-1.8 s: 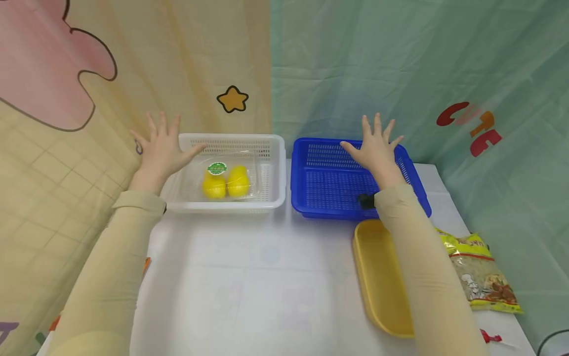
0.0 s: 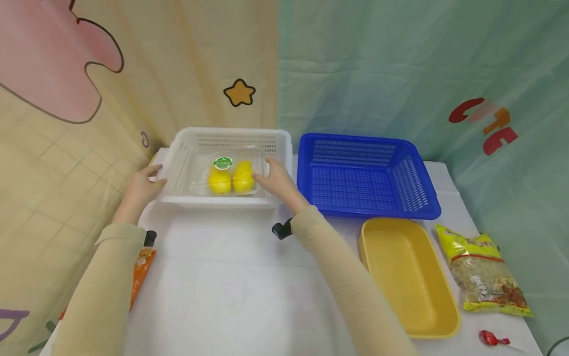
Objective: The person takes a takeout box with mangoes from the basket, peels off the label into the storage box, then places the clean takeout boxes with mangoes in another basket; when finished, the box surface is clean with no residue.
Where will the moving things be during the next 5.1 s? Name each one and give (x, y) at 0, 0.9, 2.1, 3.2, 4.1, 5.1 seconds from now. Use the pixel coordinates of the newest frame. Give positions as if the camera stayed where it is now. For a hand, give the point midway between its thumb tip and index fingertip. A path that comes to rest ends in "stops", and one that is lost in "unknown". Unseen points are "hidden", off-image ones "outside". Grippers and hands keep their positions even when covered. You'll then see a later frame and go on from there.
clear plastic takeout box with two mangoes: (228, 173) (227, 174) (277, 239) (289, 258) stops
round green and white sticker label: (223, 163) (221, 163) (273, 232) (287, 249) stops
left hand: (159, 171) (159, 172) (158, 171) (158, 171) (245, 238) (248, 239)
right hand: (258, 165) (262, 167) (331, 242) (335, 271) (335, 267) (314, 232)

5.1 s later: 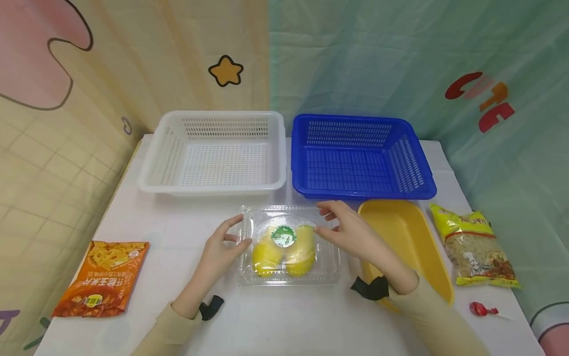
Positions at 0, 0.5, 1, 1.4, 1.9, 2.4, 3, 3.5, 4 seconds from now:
round green and white sticker label: (284, 235) (285, 238) (285, 238) (287, 237) (378, 226) (376, 238) stops
right hand: (312, 220) (277, 230) (280, 232) (285, 229) (384, 222) (381, 236) (404, 205) (431, 166) (428, 169)

